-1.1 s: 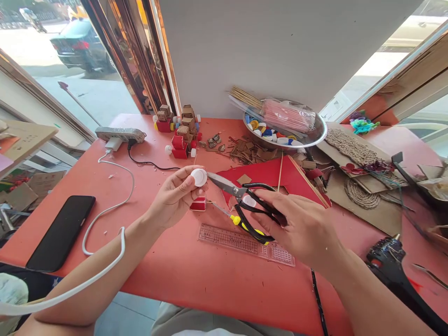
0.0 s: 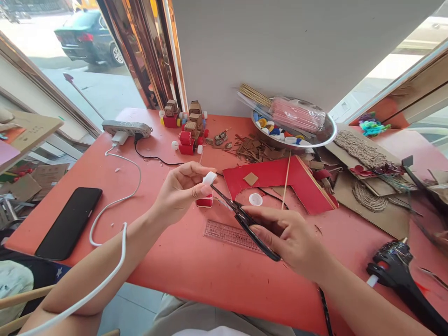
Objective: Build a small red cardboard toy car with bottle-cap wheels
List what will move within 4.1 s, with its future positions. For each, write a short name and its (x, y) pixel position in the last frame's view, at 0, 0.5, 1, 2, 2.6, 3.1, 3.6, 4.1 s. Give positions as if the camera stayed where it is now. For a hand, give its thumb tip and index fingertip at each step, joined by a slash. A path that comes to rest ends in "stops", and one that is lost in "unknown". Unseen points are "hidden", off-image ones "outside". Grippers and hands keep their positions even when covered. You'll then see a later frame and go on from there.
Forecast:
white bottle cap: (209, 179) (202, 169) (217, 187) (219, 190) (218, 187) (215, 184) (190, 171) (190, 178)
black-handled scissors: (244, 217) (249, 200) (250, 207) (251, 209) (250, 205) (259, 195) (267, 185) (291, 201)
left hand: (215, 185)/(210, 176) (222, 180)/(210, 162) (232, 202)/(211, 177) (232, 201)/(210, 173) (228, 194)/(210, 170) (223, 189)/(210, 166) (194, 173)/(192, 169) (228, 203)/(230, 183)
right hand: (243, 220)/(225, 212) (251, 204)/(243, 201) (251, 218)/(250, 212) (255, 211)/(253, 211) (246, 213)/(251, 206) (253, 199)/(255, 198) (249, 195)/(261, 194) (260, 204)/(263, 204)

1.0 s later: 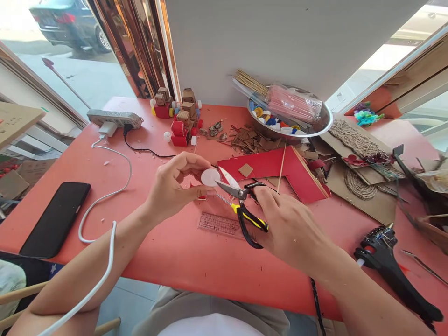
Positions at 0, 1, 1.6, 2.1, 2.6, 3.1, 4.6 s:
white bottle cap: (210, 177) (212, 181) (211, 177) (208, 175) (184, 163) (182, 169) hidden
white bottle cap: (252, 189) (252, 189) (252, 189) (252, 189) (252, 189) (246, 193) (204, 171)
black-handled scissors: (244, 198) (246, 200) (246, 196) (254, 185) (264, 176) (297, 194) (253, 197)
left hand: (226, 193)/(204, 168) (226, 192)/(203, 164) (222, 185)/(204, 161) (217, 180)/(203, 156) (188, 165)/(186, 162) (223, 194)/(224, 174) (207, 162)/(218, 170)
right hand: (245, 209)/(244, 203) (249, 202)/(248, 202) (241, 204)/(246, 198) (248, 190)/(250, 189) (244, 186)/(256, 185) (254, 194)/(258, 194) (249, 203)/(246, 189)

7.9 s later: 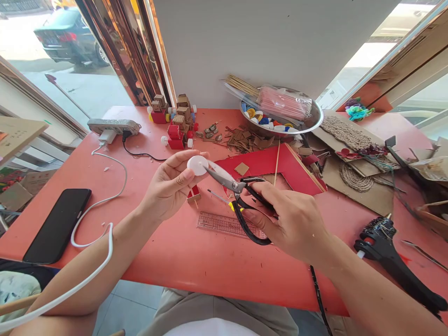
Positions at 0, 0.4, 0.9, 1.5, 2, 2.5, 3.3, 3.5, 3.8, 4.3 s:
white bottle cap: (197, 165) (196, 169) (195, 166) (194, 166) (196, 164) (197, 166) (157, 140) (195, 165) (202, 171) (204, 177)
black-handled scissors: (242, 194) (238, 197) (236, 195) (239, 205) (243, 207) (248, 208) (269, 197) (239, 193) stops
left hand: (198, 168)/(196, 154) (198, 174)/(192, 159) (198, 171)/(188, 159) (197, 172)/(191, 159) (198, 167)/(196, 155) (199, 173)/(198, 159) (163, 144)/(154, 132) (196, 165)/(193, 151) (203, 170)/(203, 160) (205, 174)/(209, 170)
right hand: (241, 203)/(239, 194) (240, 204)/(239, 196) (236, 201)/(233, 200) (248, 213)/(237, 228) (245, 218)/(239, 221) (306, 234)/(253, 234) (287, 248)/(255, 217) (230, 214)/(248, 204) (229, 208)/(240, 201) (237, 199)/(240, 202)

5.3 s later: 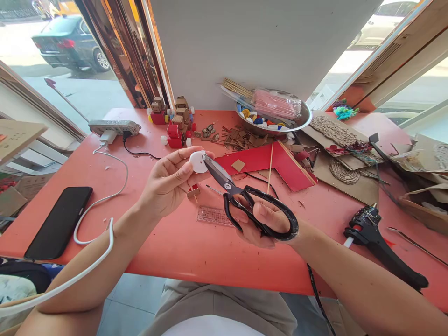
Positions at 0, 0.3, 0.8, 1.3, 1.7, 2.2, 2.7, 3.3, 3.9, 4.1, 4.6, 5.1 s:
white bottle cap: (199, 161) (198, 161) (198, 162) (208, 168) (206, 166) (208, 170) (208, 170) (216, 183) (228, 205) (240, 188) (241, 183) (234, 188)
black-handled scissors: (242, 197) (241, 196) (236, 196) (254, 164) (240, 179) (231, 189) (256, 162) (263, 171) (269, 172) stops
small folded red cardboard chassis: (193, 190) (193, 190) (193, 190) (193, 190) (193, 190) (193, 190) (193, 190) (193, 190) (193, 190) (193, 190) (193, 187) (212, 190)
left hand: (201, 164)/(201, 152) (201, 164)/(197, 149) (201, 162)/(198, 152) (213, 170)/(206, 159) (209, 168)/(202, 159) (216, 170)/(204, 164) (213, 169)/(203, 161) (223, 187)/(210, 172) (243, 207)/(218, 193) (202, 175)/(202, 181) (188, 176)/(191, 189) (205, 189)/(205, 196)
right hand: (253, 207)/(242, 219) (249, 209)/(243, 219) (228, 208)/(234, 210) (246, 173)/(258, 173) (235, 190)/(240, 182) (224, 197)/(234, 192) (241, 173)/(252, 180) (253, 173)/(261, 181) (225, 207)/(214, 198) (230, 194)/(225, 183) (226, 192)/(226, 180) (230, 203)/(227, 179)

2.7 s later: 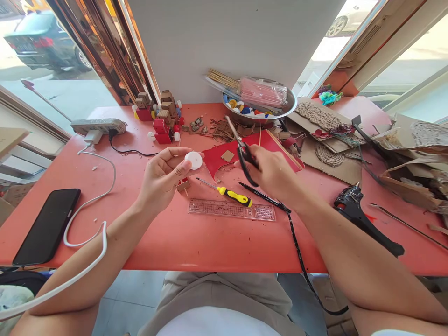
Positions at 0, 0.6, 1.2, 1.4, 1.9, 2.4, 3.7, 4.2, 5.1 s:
white bottle cap: (193, 161) (201, 173) (215, 194) (226, 176) (226, 172) (220, 177) hidden hidden (242, 176)
black-handled scissors: (244, 151) (252, 161) stops
small folded red cardboard chassis: (183, 185) (183, 185) (183, 185) (183, 185) (184, 181) (201, 182) (191, 184) (197, 178) (215, 172)
short thin wooden axle stick: hidden hidden hidden hidden hidden hidden hidden (188, 190) (188, 174)
left hand: (196, 158)/(189, 153) (207, 176)/(196, 163) (227, 193)/(205, 183) (189, 167)/(190, 173) (178, 171)/(182, 183) (194, 181)/(195, 189) (183, 182)/(191, 174) (174, 184)/(176, 180) (175, 173)/(170, 179)
right hand: (230, 164)/(241, 169) (243, 164)/(252, 170) (213, 196)/(201, 189) (217, 183)/(212, 173) (212, 181)/(214, 170) (214, 191)/(214, 170) (233, 177)/(225, 179) (226, 180)/(216, 182) (214, 182)/(211, 175)

